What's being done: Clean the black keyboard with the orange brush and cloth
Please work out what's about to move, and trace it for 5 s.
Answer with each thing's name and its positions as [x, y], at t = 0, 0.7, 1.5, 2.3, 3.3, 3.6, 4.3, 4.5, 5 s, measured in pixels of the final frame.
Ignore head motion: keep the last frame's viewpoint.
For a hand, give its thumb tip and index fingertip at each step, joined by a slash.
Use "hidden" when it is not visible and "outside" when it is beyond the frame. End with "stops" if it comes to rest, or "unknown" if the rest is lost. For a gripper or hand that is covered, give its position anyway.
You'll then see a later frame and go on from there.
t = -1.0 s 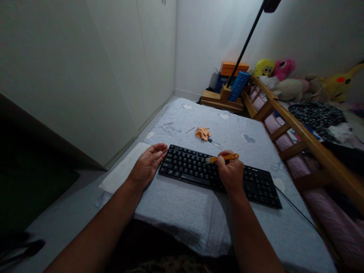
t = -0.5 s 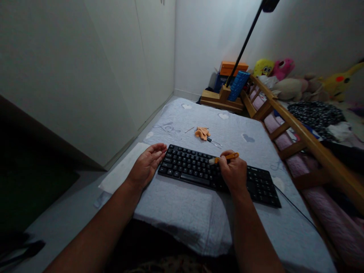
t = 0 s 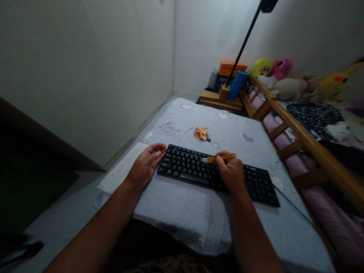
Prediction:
small orange brush: [220, 159] [226, 159] [232, 159] [239, 160] [252, 161] [248, 162] [238, 166] [244, 166] [242, 167]
right hand: [218, 156]/[214, 160] [225, 157]/[221, 161] [231, 158]/[228, 162] [240, 158]/[236, 162] [251, 158]/[247, 161] [249, 159]/[245, 162] [237, 163]/[234, 167] [241, 163]/[237, 167] [243, 164]/[238, 169]

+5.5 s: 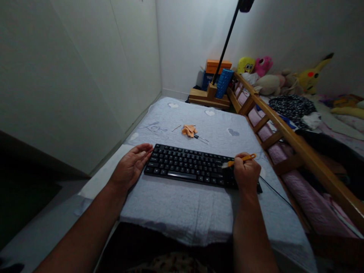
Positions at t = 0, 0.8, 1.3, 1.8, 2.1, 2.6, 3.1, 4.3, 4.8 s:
small orange brush: [239, 161] [238, 161] [222, 160] [220, 157] [211, 158] [209, 151] [197, 150] [193, 151] [204, 152]
right hand: [238, 158]/[234, 161] [237, 158]/[233, 161] [222, 158]/[219, 162] [218, 154]/[216, 158] [210, 154]/[207, 159] [208, 149]/[206, 153] [195, 149]/[194, 154] [191, 149]/[191, 152] [202, 148]/[200, 152]

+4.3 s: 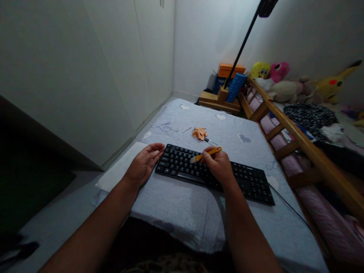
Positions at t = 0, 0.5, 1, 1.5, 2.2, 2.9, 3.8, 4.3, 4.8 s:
small orange brush: [206, 155] [217, 156] [208, 156] [203, 156] [198, 156] [200, 155] [198, 156] [205, 156] [195, 157]
right hand: [204, 152]/[203, 156] [215, 153]/[212, 156] [206, 152]/[204, 158] [202, 153]/[200, 158] [197, 154]/[195, 158] [197, 154]/[195, 156] [195, 155]/[194, 155] [203, 155]/[202, 158] [193, 156]/[192, 158]

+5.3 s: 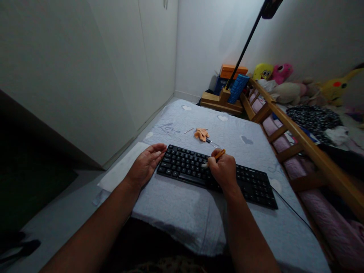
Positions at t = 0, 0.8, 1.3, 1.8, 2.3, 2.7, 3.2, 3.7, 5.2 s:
small orange brush: [214, 159] [216, 159] [218, 157] [221, 149] [186, 147] [178, 145] [175, 144] [173, 145] [164, 155]
left hand: [161, 153]/[163, 147] [161, 152]/[162, 147] [162, 153]/[163, 147] [161, 152]/[162, 147] [160, 152]/[162, 147] [159, 151]/[161, 146] [153, 146]/[158, 145] [150, 146]/[157, 144] [146, 144]/[153, 144]
right hand: [213, 158]/[212, 160] [216, 157]/[214, 160] [218, 156]/[214, 157] [217, 149]/[215, 150] [185, 147]/[184, 150] [175, 145]/[175, 147] [171, 144]/[171, 147] [170, 145]/[169, 147] [161, 156]/[161, 158]

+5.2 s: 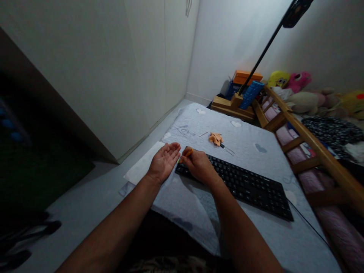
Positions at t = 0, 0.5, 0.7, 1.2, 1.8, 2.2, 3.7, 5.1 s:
small orange brush: [185, 155] [186, 162] [191, 162] [196, 157] [200, 158] [199, 158] [200, 158] [199, 162]
left hand: [168, 144]/[174, 144] [168, 144]/[174, 144] [169, 144]/[174, 144] [171, 146]/[175, 144] [171, 146]/[175, 144] [171, 146]/[175, 145] [174, 147]/[174, 144] [174, 154]/[175, 148]
right hand: [183, 156]/[182, 158] [182, 164]/[181, 167] [188, 161]/[187, 165] [195, 158]/[192, 159] [200, 157]/[197, 159] [197, 158]/[195, 159] [198, 159]/[194, 159] [198, 162]/[194, 164]

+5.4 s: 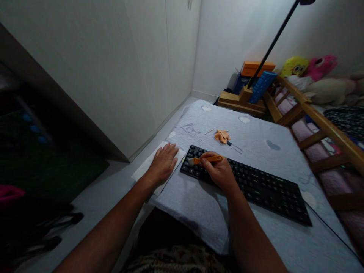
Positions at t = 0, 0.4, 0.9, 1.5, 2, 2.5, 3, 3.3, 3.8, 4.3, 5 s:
small orange brush: [205, 160] [201, 160] [198, 163] [197, 163] [195, 164] [195, 164] [195, 165] [198, 166] [203, 166] stops
left hand: [179, 160]/[181, 152] [179, 158]/[181, 151] [182, 155]/[186, 155] [182, 152]/[184, 152] [183, 151]/[184, 151] [184, 151]/[186, 150] [184, 152]/[184, 153] [183, 153]/[181, 152] [180, 160]/[182, 152] stops
right hand: [203, 160]/[200, 161] [198, 161]/[195, 160] [194, 164]/[191, 165] [193, 164]/[190, 164] [192, 165]/[188, 165] [193, 165]/[189, 165] [194, 165]/[190, 166] [196, 165]/[192, 167] [201, 165]/[198, 169] stops

